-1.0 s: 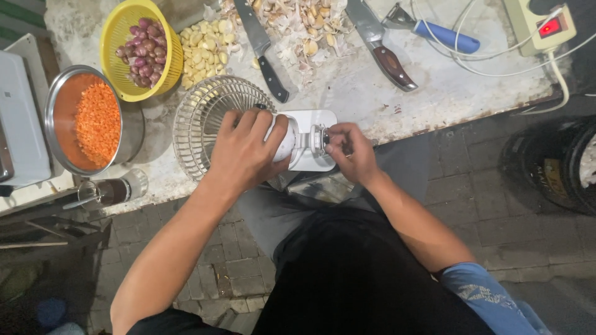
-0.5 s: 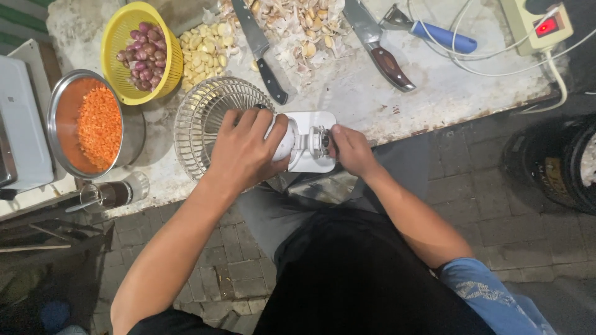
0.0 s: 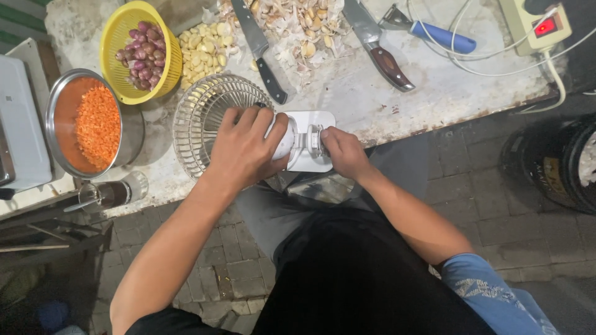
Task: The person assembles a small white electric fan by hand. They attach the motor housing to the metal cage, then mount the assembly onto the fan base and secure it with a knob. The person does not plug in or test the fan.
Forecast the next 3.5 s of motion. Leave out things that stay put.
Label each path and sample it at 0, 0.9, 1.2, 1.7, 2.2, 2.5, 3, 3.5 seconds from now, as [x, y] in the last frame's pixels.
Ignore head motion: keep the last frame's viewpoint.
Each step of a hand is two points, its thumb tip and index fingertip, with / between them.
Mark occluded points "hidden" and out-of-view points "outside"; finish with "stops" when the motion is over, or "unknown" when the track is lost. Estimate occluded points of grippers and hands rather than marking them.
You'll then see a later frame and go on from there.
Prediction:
right hand: [325, 132]/[326, 149] [326, 134]/[330, 155] [328, 130]/[328, 153] [327, 141]/[332, 152] [331, 133]/[340, 149] [327, 146]/[327, 135] [328, 142]/[334, 147] [326, 131]/[332, 148]

